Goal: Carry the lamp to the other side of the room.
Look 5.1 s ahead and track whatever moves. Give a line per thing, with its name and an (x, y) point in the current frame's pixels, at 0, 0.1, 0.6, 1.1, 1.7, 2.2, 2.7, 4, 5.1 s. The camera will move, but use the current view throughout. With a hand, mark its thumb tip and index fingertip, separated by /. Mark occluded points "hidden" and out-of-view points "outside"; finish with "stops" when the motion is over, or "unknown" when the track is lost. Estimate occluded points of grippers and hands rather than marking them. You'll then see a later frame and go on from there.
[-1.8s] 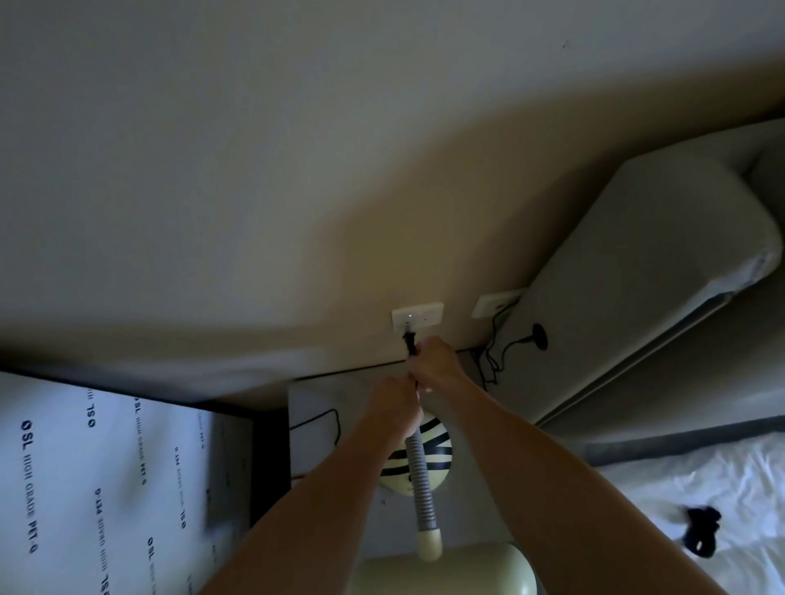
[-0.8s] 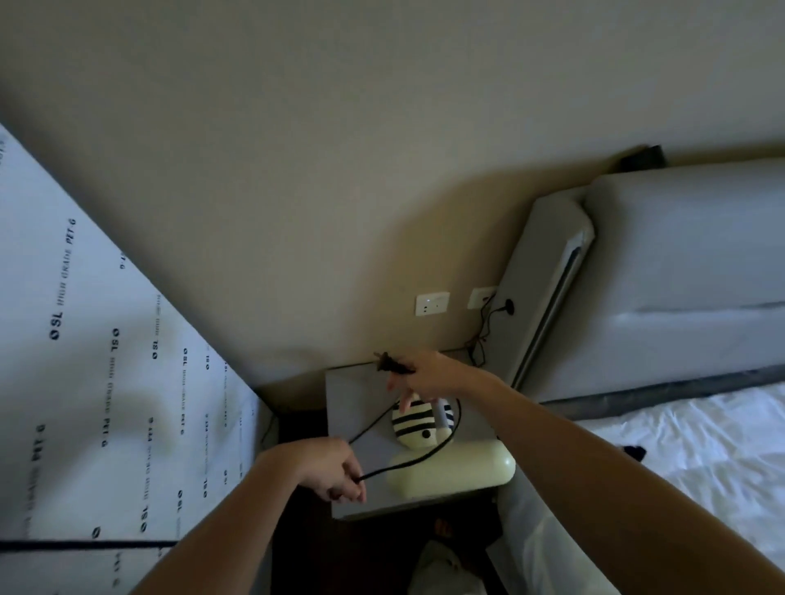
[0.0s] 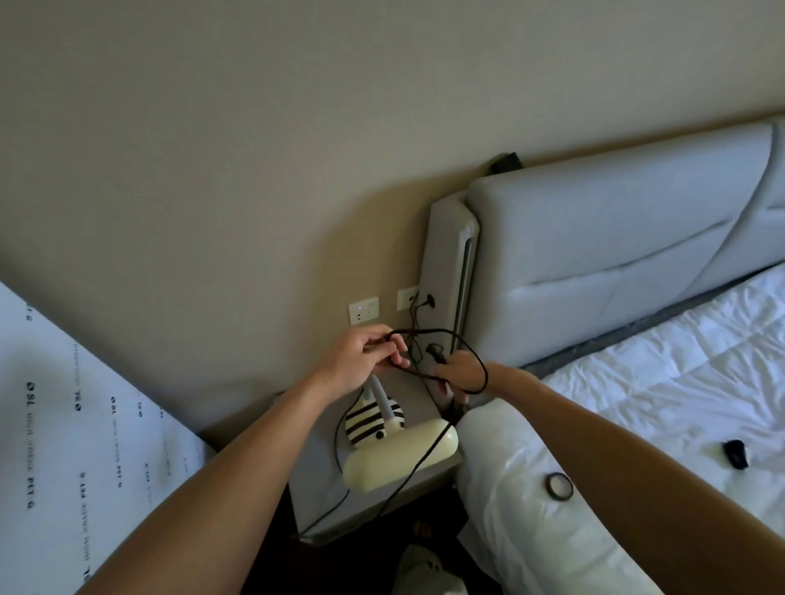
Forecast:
cream desk lamp with black-striped base: (389, 427) (389, 427) (389, 427) (389, 427) (386, 431) (411, 452) (599, 594) hidden hidden
black power plug with cord: (437, 353) (449, 336) (446, 272) (401, 336) (389, 396) (417, 416) (650, 576) hidden hidden
left hand: (389, 345)/(399, 352) (398, 339)/(409, 347) (375, 297)/(387, 301) (332, 354)/(357, 349) (355, 390)/(369, 363) (384, 402)/(394, 401) (572, 533)/(588, 537) unknown
right hand: (430, 370)/(442, 395) (446, 350)/(455, 368) (440, 285)/(461, 305) (401, 346)/(401, 348) (382, 411)/(392, 398) (413, 436)/(415, 427) outside unknown

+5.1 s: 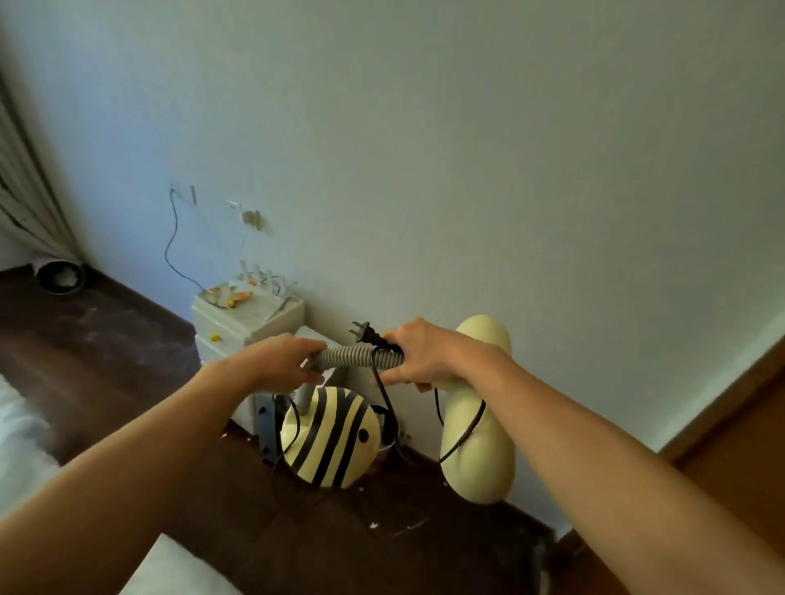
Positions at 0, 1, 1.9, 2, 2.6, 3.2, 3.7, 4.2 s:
cream desk lamp with black-striped base: (374, 380) (124, 222) outside outside outside outside outside outside
black power plug with cord: (369, 335) (105, 192) outside outside outside outside outside outside
left hand: (322, 379)/(327, 369) (79, 240)/(79, 232) outside outside outside outside outside outside
right hand: (374, 379)/(382, 362) (127, 213)/(132, 202) outside outside outside outside outside outside

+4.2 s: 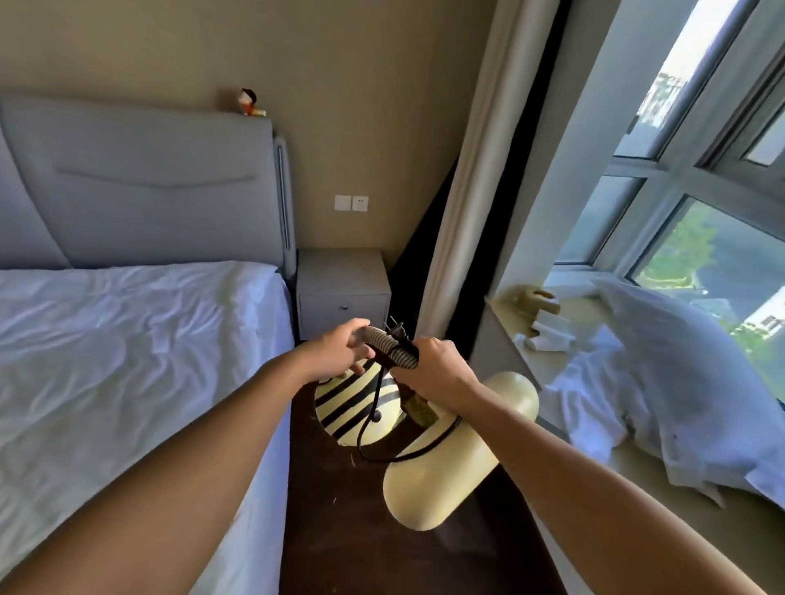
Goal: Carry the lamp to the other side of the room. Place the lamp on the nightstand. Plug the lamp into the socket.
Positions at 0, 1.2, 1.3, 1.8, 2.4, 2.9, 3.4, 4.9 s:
cream desk lamp with black-striped base: (392, 380) (353, 241) (354, 241) (357, 249) (361, 259) stops
black power plug with cord: (400, 335) (349, 195) (351, 194) (353, 207) (354, 219) (367, 214) (362, 194) (380, 187)
left hand: (369, 350)/(369, 322) (336, 213)/(338, 211) (336, 217)/(337, 219) (335, 222)/(334, 225) (338, 229)/(338, 233) (345, 223)/(345, 223) (330, 203)/(333, 207) (351, 173)/(357, 177)
right hand: (398, 370)/(407, 362) (344, 203)/(349, 208) (345, 202)/(351, 208) (350, 213)/(354, 217) (353, 225)/(357, 231) (365, 220)/(366, 228) (359, 200)/(358, 206) (378, 198)/(377, 205)

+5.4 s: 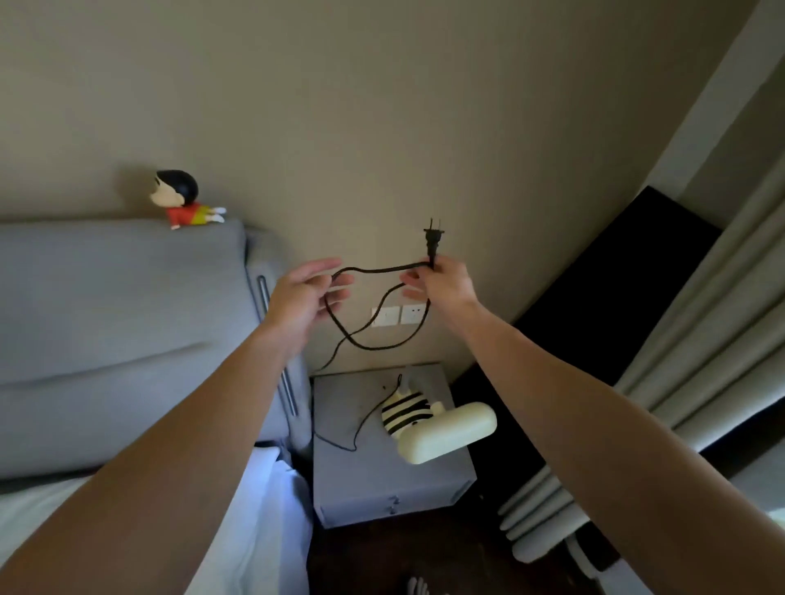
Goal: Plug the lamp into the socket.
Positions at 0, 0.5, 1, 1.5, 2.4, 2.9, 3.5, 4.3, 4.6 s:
black power plug with cord: (433, 239) (537, 172) (522, 135) (507, 169) (410, 198) (426, 272) (421, 315) stops
left hand: (324, 280)/(341, 265) (441, 238)/(445, 231) (494, 202)/(481, 181) (500, 173)/(504, 174) (415, 192)/(422, 201) (429, 274)/(433, 282) (418, 318)/(427, 325) (416, 319)/(424, 321) (415, 318)/(422, 318)
right hand: (417, 272)/(410, 272) (559, 188)/(570, 161) (539, 138)/(539, 112) (527, 176)/(519, 178) (474, 283)/(485, 288) (435, 290)/(432, 299) (422, 323)/(415, 329) (420, 322)/(413, 326) (419, 319)/(411, 322)

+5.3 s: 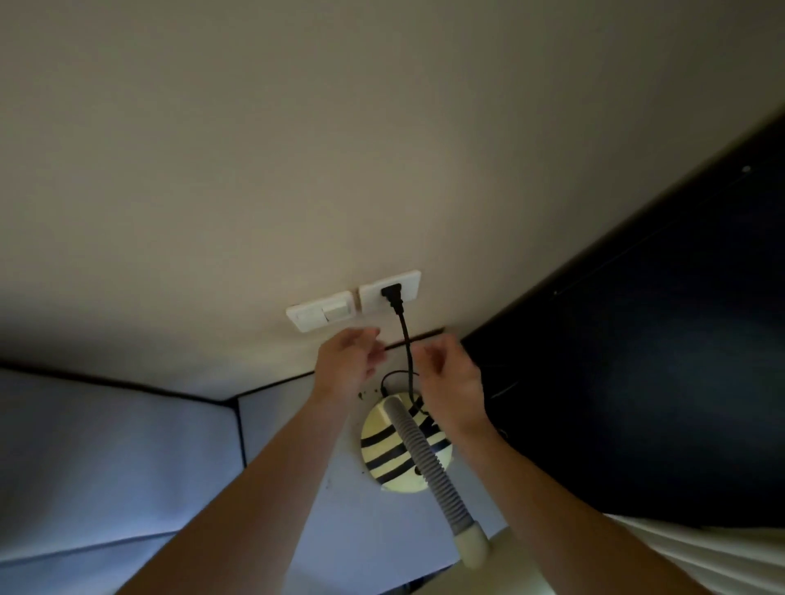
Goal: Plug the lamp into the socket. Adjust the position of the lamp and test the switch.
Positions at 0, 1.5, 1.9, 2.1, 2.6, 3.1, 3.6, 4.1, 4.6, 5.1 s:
cream desk lamp with black-striped base: (432, 472) (387, 505) (392, 530) (375, 455) (391, 482) (376, 452) (370, 424) (371, 412) stops
right hand: (414, 345)/(422, 355) outside outside outside outside outside outside (403, 541)/(396, 517) (397, 524)/(395, 498) (397, 525)/(392, 497)

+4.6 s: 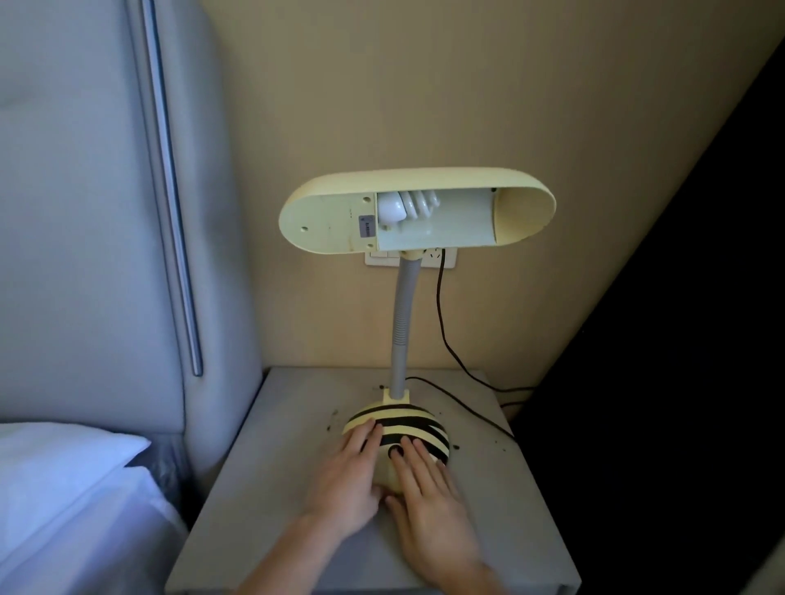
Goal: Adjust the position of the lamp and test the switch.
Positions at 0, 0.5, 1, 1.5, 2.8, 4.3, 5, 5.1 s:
right hand: (390, 514)/(397, 464) (392, 489)/(396, 440) (394, 495)/(395, 442) (397, 496)/(396, 444) (402, 497)/(397, 452) (399, 495)/(397, 443) stops

